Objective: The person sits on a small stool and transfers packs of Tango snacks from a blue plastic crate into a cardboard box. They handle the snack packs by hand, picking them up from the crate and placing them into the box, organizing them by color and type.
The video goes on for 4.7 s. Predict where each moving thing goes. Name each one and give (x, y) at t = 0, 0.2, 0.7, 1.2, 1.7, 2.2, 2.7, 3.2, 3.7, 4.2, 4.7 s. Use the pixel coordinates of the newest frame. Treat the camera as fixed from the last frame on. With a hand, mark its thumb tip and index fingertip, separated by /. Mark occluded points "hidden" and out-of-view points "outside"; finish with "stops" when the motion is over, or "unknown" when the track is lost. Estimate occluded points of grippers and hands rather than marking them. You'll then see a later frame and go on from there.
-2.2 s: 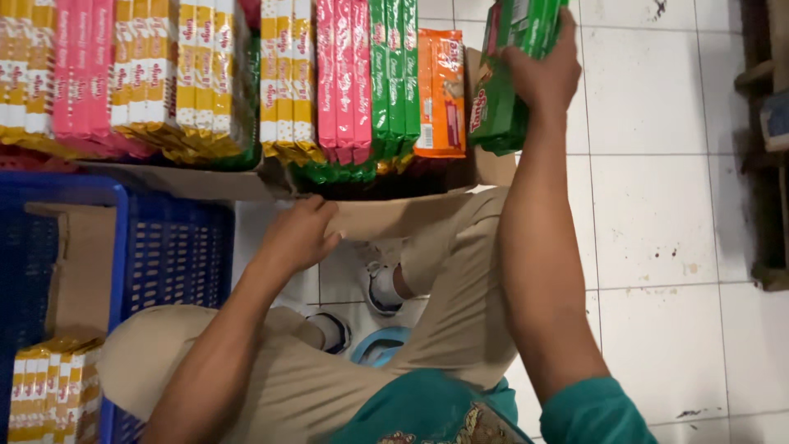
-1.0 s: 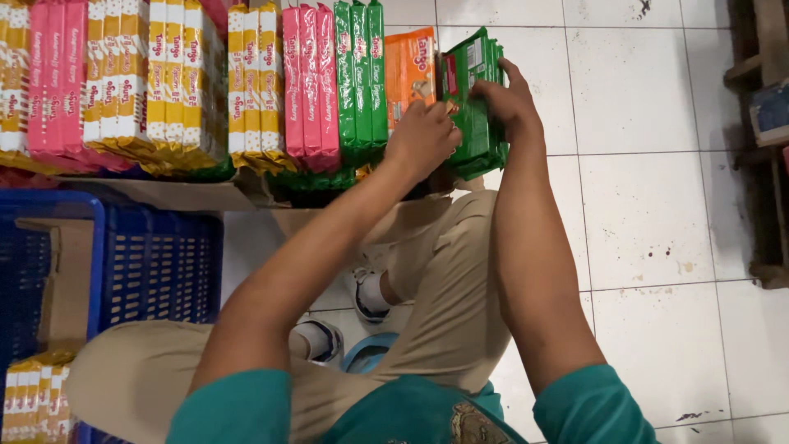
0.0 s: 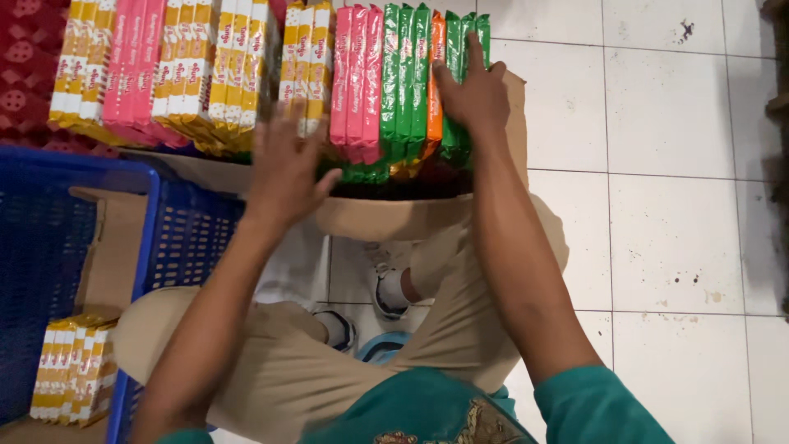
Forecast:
yellow-white Tango pack bundle: (94, 370) (94, 370) (94, 370) (94, 370) (94, 370) (81, 372) (85, 379) (102, 379) (7, 356) outside (298, 70)
left hand: (343, 176)/(330, 120) (318, 174)/(296, 128) (322, 186)/(298, 130) (293, 193)/(272, 146) (56, 299)/(36, 281) (100, 390)/(68, 377) (122, 372)/(83, 360) (114, 371)/(90, 361) (34, 358)/outside (31, 268)/outside (228, 123)/(241, 114)
right hand: (439, 64)/(475, 36) (435, 65)/(470, 36) (429, 74)/(462, 48) (382, 65)/(390, 36) (112, 304)/(118, 302) (126, 325)/(151, 304) (116, 326)/(118, 321) (112, 329)/(115, 320) (104, 340)/(102, 315) (65, 248)/(33, 141) (294, 78)/(338, 9)

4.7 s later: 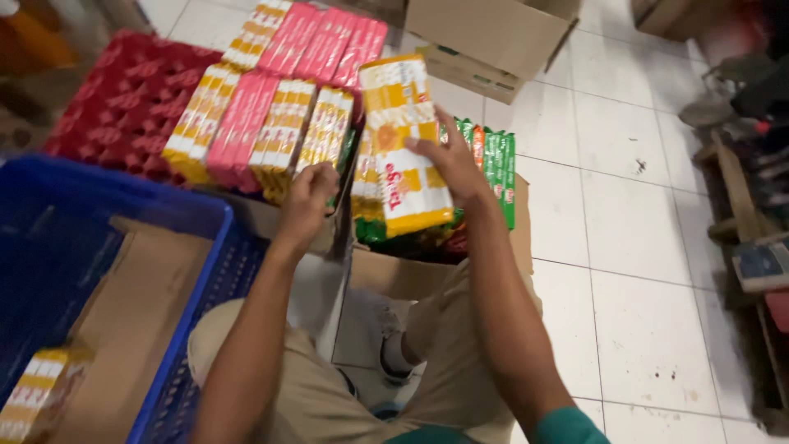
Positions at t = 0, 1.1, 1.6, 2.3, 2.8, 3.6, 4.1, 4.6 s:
yellow-white Tango pack bundle: (406, 144) (400, 102) (403, 104) (409, 123) stops
yellow-white Tango pack bundle: (41, 395) (41, 395) (41, 395) (41, 395) (26, 414) (89, 413) (112, 331) (115, 229)
left hand: (332, 175)/(332, 171) (348, 207)/(336, 187) (343, 210)/(332, 189) (150, 258)/(146, 243) (36, 390)/(9, 379) (23, 416)/(17, 409) (83, 356)/(40, 341) (98, 297)/(1, 260)
right hand: (404, 148)/(431, 110) (438, 126)/(406, 81) (405, 115)/(410, 80) (224, 271)/(210, 258) (169, 349)/(194, 331) (174, 347)/(184, 332) (165, 355)/(204, 328) (152, 305)/(121, 218)

